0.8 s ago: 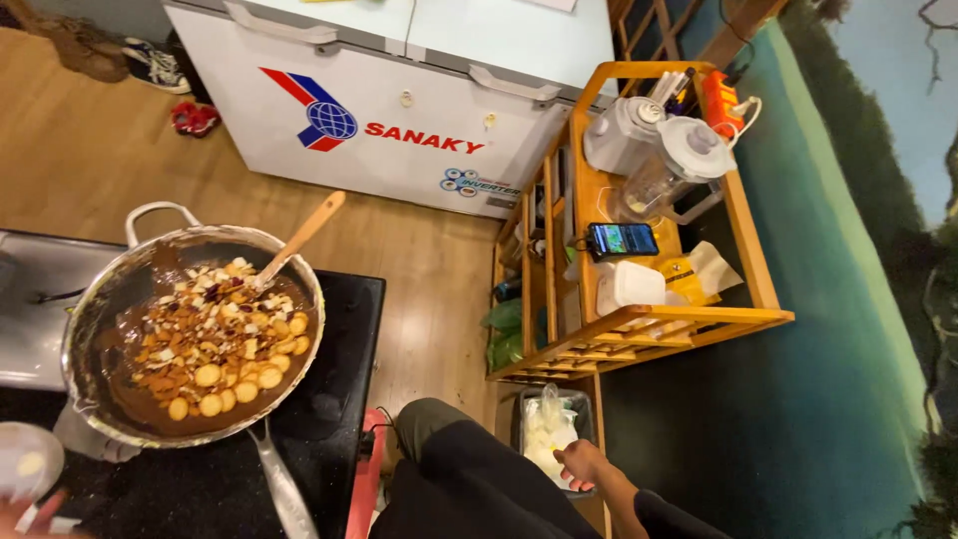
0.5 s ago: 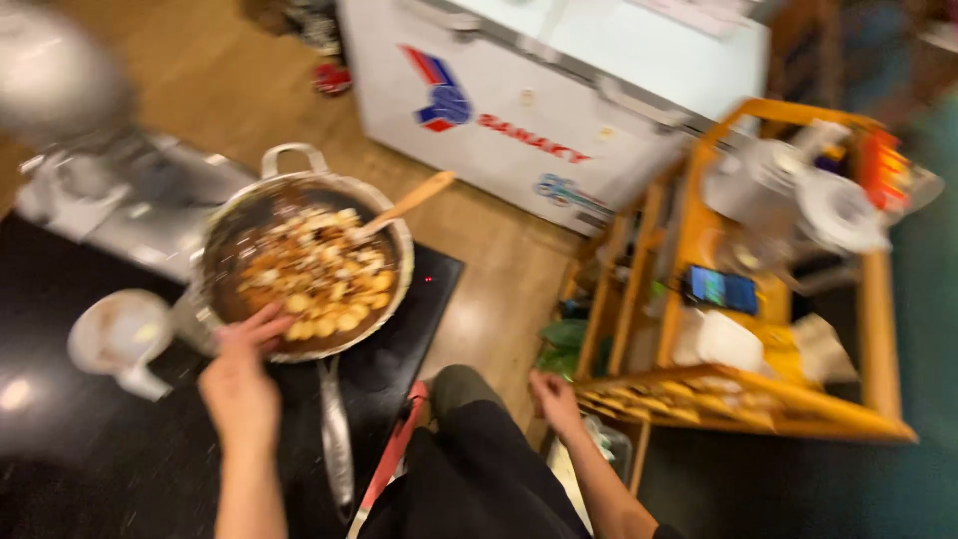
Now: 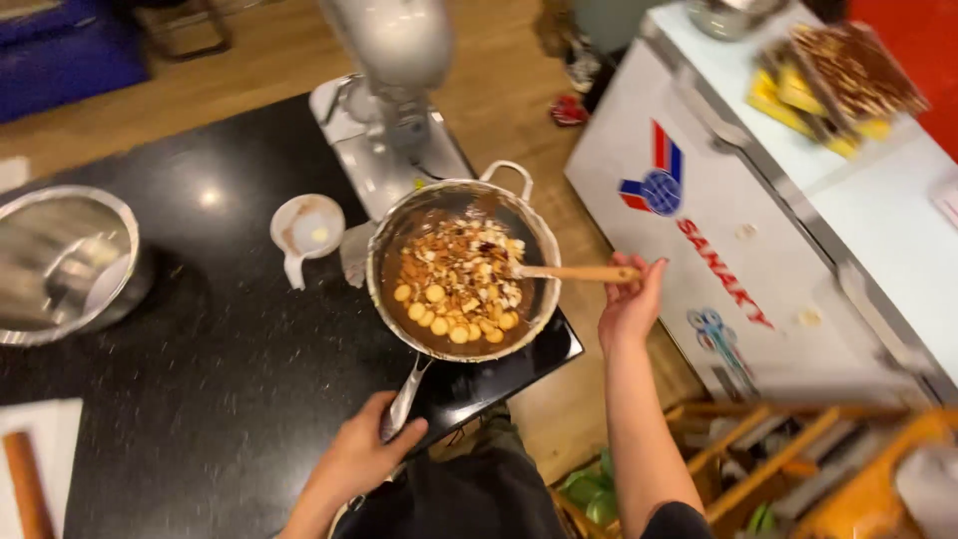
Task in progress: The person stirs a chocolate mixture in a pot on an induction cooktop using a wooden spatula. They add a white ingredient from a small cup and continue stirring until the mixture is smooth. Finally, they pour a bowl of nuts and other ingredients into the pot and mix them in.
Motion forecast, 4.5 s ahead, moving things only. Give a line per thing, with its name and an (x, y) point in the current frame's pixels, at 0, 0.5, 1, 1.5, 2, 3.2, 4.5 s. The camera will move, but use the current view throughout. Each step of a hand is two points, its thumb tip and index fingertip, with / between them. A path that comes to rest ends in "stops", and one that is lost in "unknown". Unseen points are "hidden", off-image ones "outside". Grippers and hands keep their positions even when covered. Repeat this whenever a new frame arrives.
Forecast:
wooden-handled spatula: (572, 273) (553, 196) (548, 186) (518, 304) (555, 217) (584, 214) (554, 293)
steel pot of chocolate and nut mixture: (464, 271) (466, 266) (468, 261) (467, 262) (471, 261) (465, 263) (445, 264)
left hand: (424, 415)/(398, 393) (439, 411)/(432, 411) (437, 398)/(420, 408) (440, 410)/(423, 407) (434, 409)/(410, 388) (433, 405)/(419, 409) (460, 401)/(460, 404)
right hand: (663, 262)/(634, 256) (574, 151)/(566, 173) (600, 117)/(596, 173) (529, 321)/(551, 338) (598, 180)/(613, 218) (640, 158)/(600, 194) (601, 314)/(629, 302)

